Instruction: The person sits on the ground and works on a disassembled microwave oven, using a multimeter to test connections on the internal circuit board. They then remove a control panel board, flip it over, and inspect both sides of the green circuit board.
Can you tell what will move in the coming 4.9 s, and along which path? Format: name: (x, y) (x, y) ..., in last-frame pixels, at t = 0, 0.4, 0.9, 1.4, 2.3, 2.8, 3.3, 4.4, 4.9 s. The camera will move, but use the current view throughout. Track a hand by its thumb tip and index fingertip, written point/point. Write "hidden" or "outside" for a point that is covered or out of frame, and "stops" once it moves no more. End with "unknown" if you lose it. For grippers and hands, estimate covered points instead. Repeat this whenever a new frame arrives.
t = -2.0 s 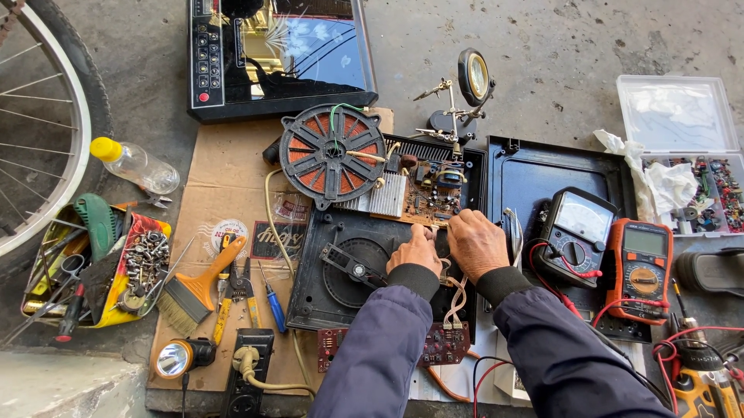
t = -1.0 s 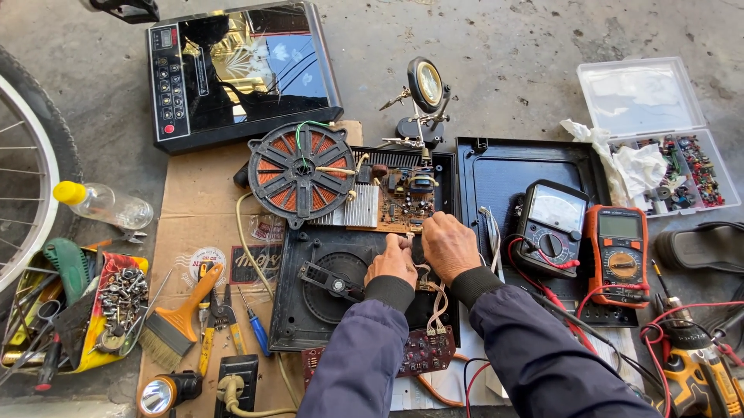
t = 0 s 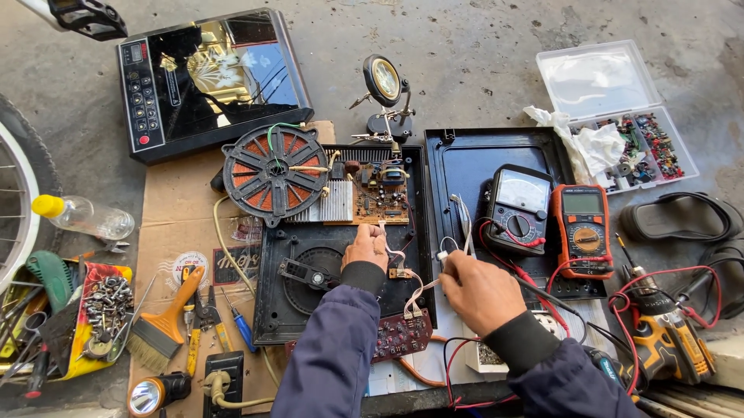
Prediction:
right hand: (445, 278)/(448, 277) (443, 257)/(449, 260) (444, 253)/(449, 256) (445, 250)/(451, 254) (443, 252)/(449, 254) stops

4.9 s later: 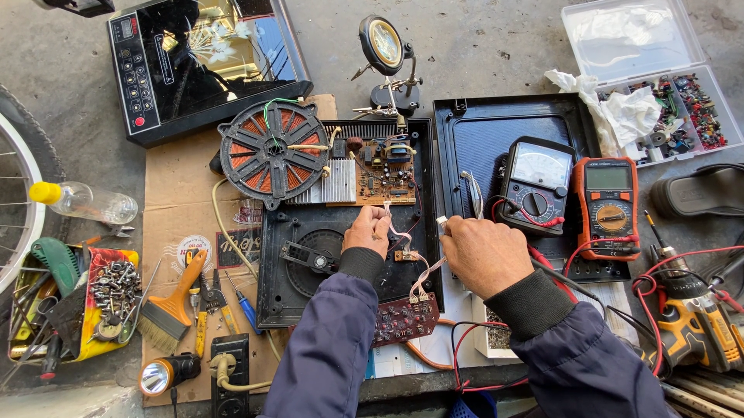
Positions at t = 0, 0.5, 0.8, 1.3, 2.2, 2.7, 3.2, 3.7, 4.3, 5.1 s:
white ribbon cable with connector: (434, 267) (433, 267) (432, 267) (432, 267) (442, 266) (448, 253) stops
left hand: (384, 219)/(385, 218) (384, 218)/(385, 218) (384, 218)/(385, 218) (384, 218)/(384, 218) (380, 290)/(384, 283) (396, 294)/(396, 286) (398, 284)/(399, 289) (395, 260)/(395, 252) (399, 253)/(397, 255) (401, 254)/(398, 257)
right hand: (445, 237)/(454, 239) (444, 236)/(453, 239) (444, 236)/(453, 238) (442, 234)/(452, 238) (451, 246)/(464, 254) (443, 330)/(444, 331) (447, 337)/(438, 335) (444, 328)/(440, 325) (435, 325)/(429, 329) (431, 321)/(425, 324)

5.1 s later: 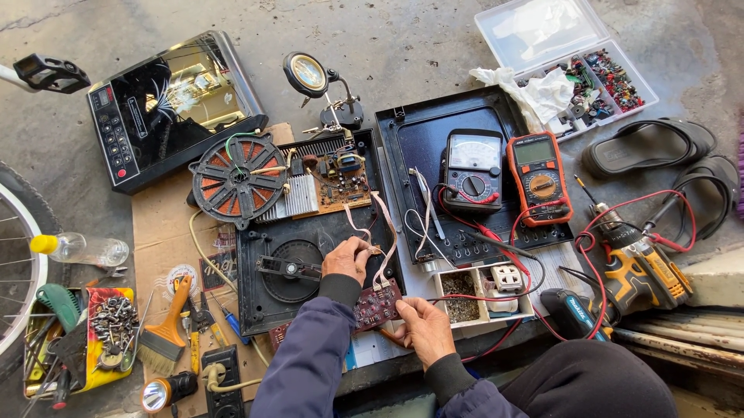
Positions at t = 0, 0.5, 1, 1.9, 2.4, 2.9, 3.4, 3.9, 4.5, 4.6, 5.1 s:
long red and green control panel circuit board: (362, 311) (360, 312) (355, 312) outside outside outside outside outside outside outside outside
white ribbon cable with connector: (394, 236) (394, 236) (393, 240) (392, 332) (389, 375) (384, 394) (341, 375) (325, 351) (329, 330) (326, 325) (286, 336)
left hand: (369, 250)/(367, 253) (368, 251)/(366, 254) (347, 247)/(340, 231) (355, 410)/outside outside outside outside outside/(335, 417) outside outside/(250, 413) outside/(303, 397)
right hand: (399, 303)/(395, 307) (398, 304)/(395, 308) (399, 302)/(396, 309) outside outside outside outside outside/(361, 386) outside/(359, 370) outside/(362, 368) outside/(335, 390)

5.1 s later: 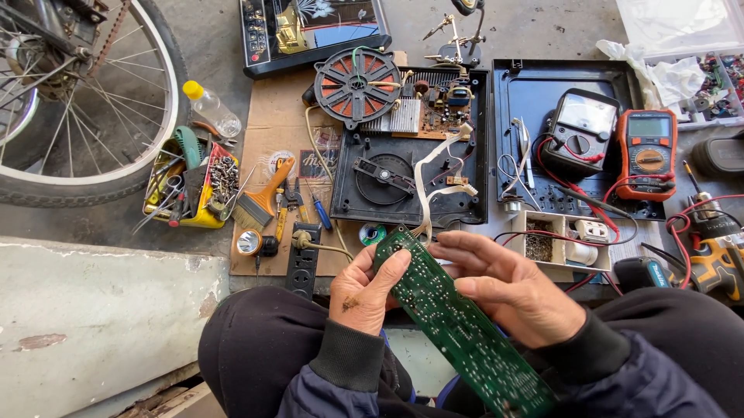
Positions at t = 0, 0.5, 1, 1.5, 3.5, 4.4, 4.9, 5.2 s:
long red and green control panel circuit board: (458, 325) (436, 289) (426, 275) (438, 275) hidden (457, 231) stops
white ribbon cable with connector: (420, 174) (367, 168) (357, 177) (348, 185) (375, 148) (381, 154) (385, 149) (388, 148)
left hand: (406, 256)/(402, 246) (388, 256)/(378, 244) (392, 256)/(389, 243) (397, 247)/(391, 246) (410, 187)/(409, 192) (410, 200)/(408, 201) (410, 195)/(413, 195) (405, 198)/(408, 189)
right hand: (461, 285)/(440, 240) (414, 251)/(407, 248) (406, 242)/(403, 251) (408, 239)/(404, 241) (428, 190)/(433, 198) (426, 195)/(424, 201) stops

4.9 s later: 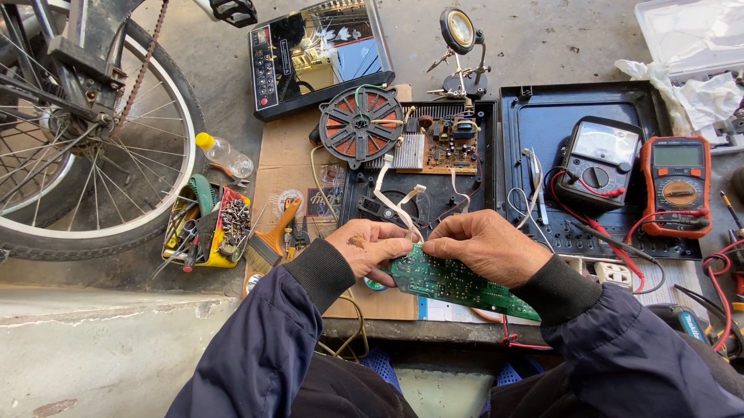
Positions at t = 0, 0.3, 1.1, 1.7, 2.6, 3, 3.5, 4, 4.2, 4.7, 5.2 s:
long red and green control panel circuit board: (462, 286) (461, 287) (462, 291) (462, 293) (461, 295) (461, 294) (460, 293) (463, 292) (466, 300) (462, 311) (461, 312)
white ribbon cable with connector: (384, 199) (387, 197) (394, 198) (396, 201) (396, 201) (397, 202) (396, 201) (401, 194) (398, 194) (400, 200) (397, 202)
left hand: (410, 246)/(416, 243) (406, 248)/(412, 235) (399, 245)/(407, 230) (399, 245)/(407, 230) (398, 246)/(406, 230) (397, 245)/(405, 229) (398, 245)/(407, 229) (392, 240)/(396, 224) (404, 266)/(395, 244) (408, 275)/(408, 269) (407, 276)/(406, 273)
right hand: (427, 245)/(425, 249) (429, 242)/(427, 248) (431, 245)/(427, 250) (432, 242)/(427, 250) (430, 245)/(425, 252) (431, 244)/(427, 251) (431, 244)/(426, 250) (432, 243)/(425, 247) (429, 246)/(422, 249) (424, 256)/(419, 258) (422, 260)/(417, 261)

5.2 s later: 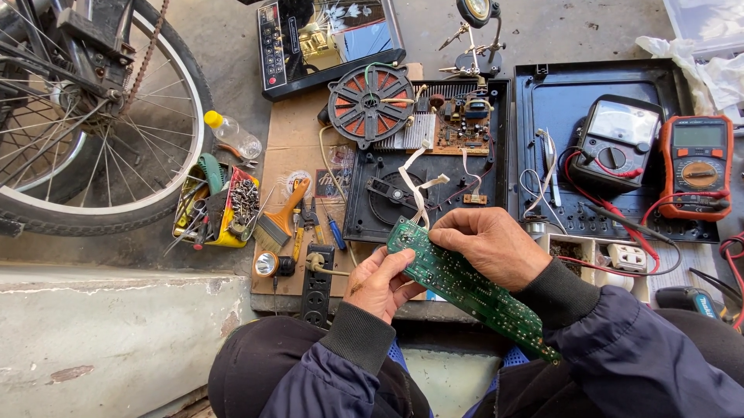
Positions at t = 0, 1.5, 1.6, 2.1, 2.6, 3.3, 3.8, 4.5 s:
long red and green control panel circuit board: (467, 287) (468, 289) (468, 289) (465, 289) (465, 290) (454, 296) (441, 294) (438, 295)
white ribbon cable with connector: (406, 178) (403, 181) (403, 180) (404, 181) (397, 182) (355, 205) (336, 210) (335, 213)
left hand: (415, 252)/(413, 250) (415, 254)/(411, 252) (414, 254)/(411, 252) (424, 254)/(414, 247) (419, 254)/(408, 246) (388, 276)/(379, 263) (376, 282)/(367, 269) (399, 288)/(382, 298)
right hand: (430, 236)/(425, 238) (430, 234)/(424, 237) (430, 235)/(424, 238) (428, 237)/(422, 240) (447, 231)/(437, 231) (570, 299)/(587, 274) (521, 311)/(513, 303) (517, 314)/(506, 301)

